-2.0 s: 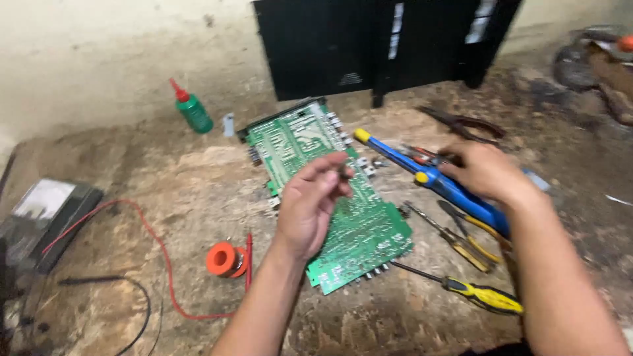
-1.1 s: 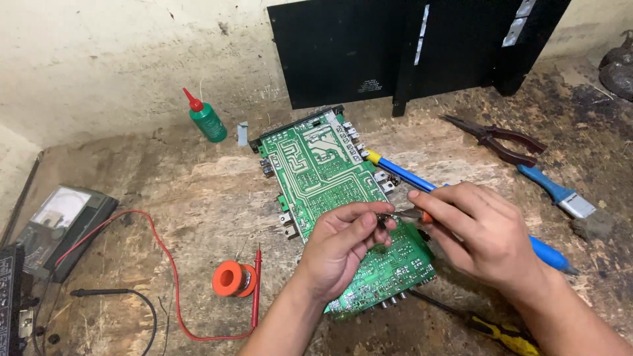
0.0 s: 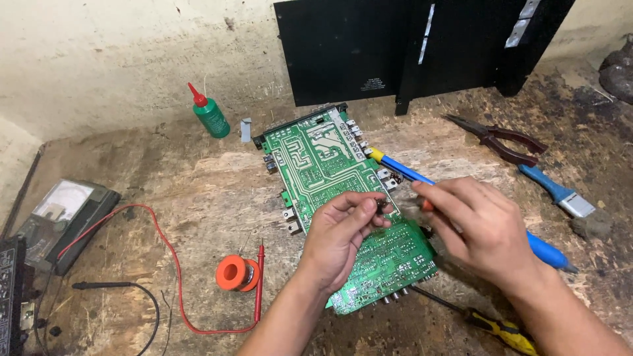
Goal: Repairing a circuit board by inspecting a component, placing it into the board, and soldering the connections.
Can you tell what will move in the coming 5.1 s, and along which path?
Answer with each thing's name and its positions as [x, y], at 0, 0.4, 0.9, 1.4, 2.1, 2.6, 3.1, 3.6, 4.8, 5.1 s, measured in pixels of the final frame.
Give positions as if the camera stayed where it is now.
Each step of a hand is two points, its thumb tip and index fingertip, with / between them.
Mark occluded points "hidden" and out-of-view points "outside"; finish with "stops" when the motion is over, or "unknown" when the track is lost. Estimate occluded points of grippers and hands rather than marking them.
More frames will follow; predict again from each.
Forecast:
small metal potentiometer: [381, 205] [382, 211] [383, 210] [382, 213] [381, 201] [358, 194] [352, 190] [346, 185] [341, 180] [341, 180]
orange and black utility knife: [426, 205] [423, 209] [428, 211] [426, 213] [416, 208] [400, 196] hidden hidden hidden [463, 195]
left hand: [373, 210]/[379, 199] [376, 212]/[380, 202] [376, 214]/[384, 199] [376, 215]/[385, 201] [373, 207]/[385, 196] [352, 197]/[358, 188] [326, 184]/[339, 188] [342, 189]/[346, 168] [339, 188]/[339, 168] [340, 187]/[339, 168]
right hand: [426, 213]/[420, 186] [425, 215]/[421, 189] [426, 217]/[419, 190] [426, 220]/[420, 194] [416, 217]/[410, 196] [397, 205]/[380, 185] unknown

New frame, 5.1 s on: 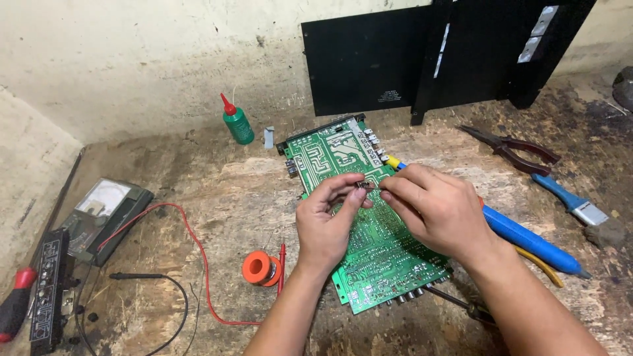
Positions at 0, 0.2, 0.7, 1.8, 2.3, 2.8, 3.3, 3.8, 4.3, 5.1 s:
small metal potentiometer: [364, 186] [366, 188] [365, 190] [368, 188] [367, 193] [365, 193] [378, 200] [376, 194] [373, 196] [380, 198]
orange and black utility knife: [479, 201] [480, 200] [474, 204] hidden [412, 195] [407, 202] [411, 204] [415, 201] [413, 208] [412, 203]
left hand: [363, 192]/[362, 174] [366, 195]/[364, 176] [362, 195]/[364, 177] [360, 187]/[364, 180] [358, 190]/[364, 182] [353, 186]/[362, 180] [372, 201]/[376, 178] [377, 207]/[375, 179] [371, 203]/[372, 186] [380, 206]/[380, 189]
right hand: [386, 191]/[382, 190] [386, 191]/[380, 188] [382, 194]/[375, 194] [389, 191]/[381, 190] [390, 187]/[380, 180] [381, 195]/[370, 181] [381, 203]/[372, 187] [382, 198]/[379, 188] [383, 201]/[379, 199] [390, 199]/[387, 195]

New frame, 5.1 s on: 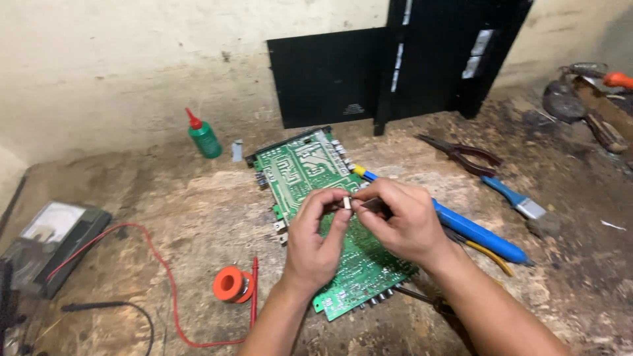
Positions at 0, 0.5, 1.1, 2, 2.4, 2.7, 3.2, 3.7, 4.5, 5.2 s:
orange and black utility knife: [376, 206] [379, 206] [380, 208] [389, 198] [432, 177] [435, 178] [433, 181] [433, 181] [436, 177] [436, 184]
left hand: [347, 211]/[346, 195] [349, 212]/[346, 197] [347, 215]/[345, 201] [335, 202]/[344, 190] stops
right hand: [356, 204]/[353, 199] [356, 204]/[354, 203] [355, 209]/[355, 209] [379, 200]/[376, 186] [363, 198]/[355, 201] stops

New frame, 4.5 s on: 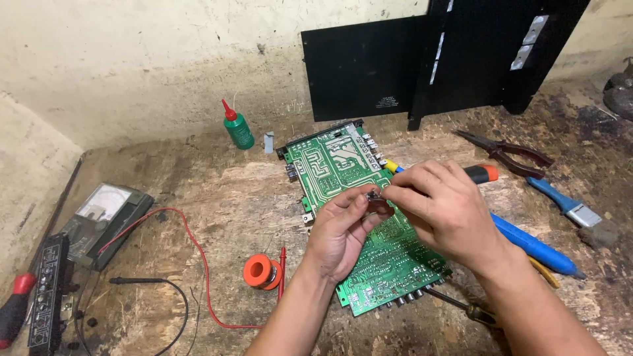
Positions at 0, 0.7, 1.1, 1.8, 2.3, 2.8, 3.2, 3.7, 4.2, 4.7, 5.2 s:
orange and black utility knife: [476, 175] [476, 183] [476, 191] [477, 207] [469, 194] [462, 182] [461, 179] [459, 177] [458, 191] [433, 198] [410, 205]
left hand: [362, 198]/[372, 185] [362, 198]/[372, 185] [354, 197]/[366, 182] [360, 200]/[360, 177] [365, 200]/[358, 177] [364, 199]/[360, 176] [368, 201]/[361, 177] [368, 202]/[363, 176] [367, 201]/[364, 181] [368, 201]/[359, 178] [364, 199]/[355, 182]
right hand: [397, 194]/[383, 196] [397, 193]/[386, 197] [397, 197]/[384, 200] [389, 194]/[378, 196] [390, 188]/[380, 192] [391, 186]/[380, 193] [389, 187]/[380, 192] [387, 189]/[380, 195] [384, 193]/[374, 196] stops

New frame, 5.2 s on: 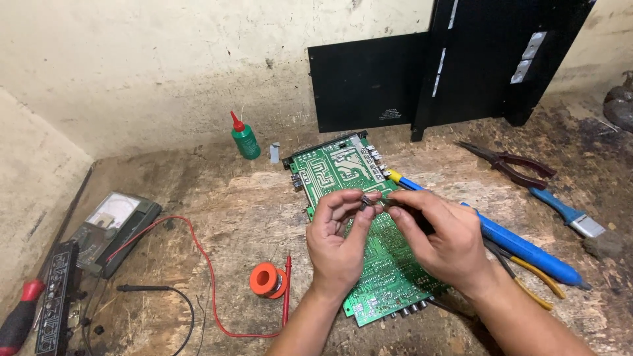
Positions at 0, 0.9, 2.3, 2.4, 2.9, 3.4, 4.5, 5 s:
small metal potentiometer: [368, 201] [370, 203] [373, 205] [373, 205] [353, 195] [356, 192] [389, 210] [395, 204]
orange and black utility knife: [415, 216] [414, 221] [411, 222] [411, 221] [413, 209] [479, 153] [521, 194] [521, 194]
left hand: [371, 209]/[362, 193] [369, 212]/[364, 197] [370, 214]/[368, 202] [371, 214]/[369, 201] [353, 201]/[346, 187] [354, 199]/[354, 183] [390, 216]/[383, 200] [385, 220]/[381, 204]
right hand: [392, 207]/[386, 198] [391, 210]/[380, 203] [385, 213]/[377, 205] [385, 212]/[377, 204] [401, 204]/[394, 192] [484, 168]/[485, 157] [393, 211]/[391, 195] [403, 204]/[403, 183]

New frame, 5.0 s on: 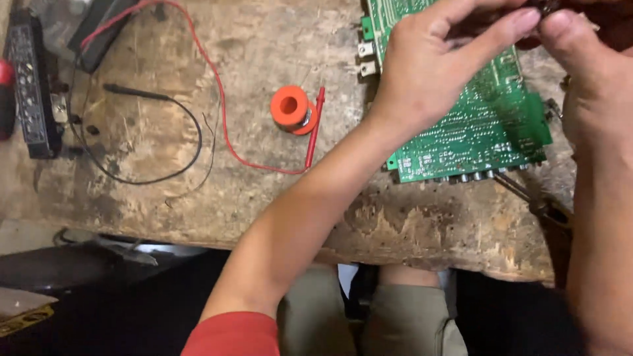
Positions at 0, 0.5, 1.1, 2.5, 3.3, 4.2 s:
small metal potentiometer: [544, 8] hidden hidden hidden hidden [497, 303]
green circuit board: [469, 97] [469, 97] [455, 61] hidden [411, 129] [440, 128]
left hand: [526, 28]/outside [519, 28]/[486, 50] [400, 172]/[425, 162] unknown
right hand: [548, 16]/outside outside/[579, 3] [585, 201]/[588, 181] [593, 116]/[571, 102] outside [503, 315]/[506, 293]

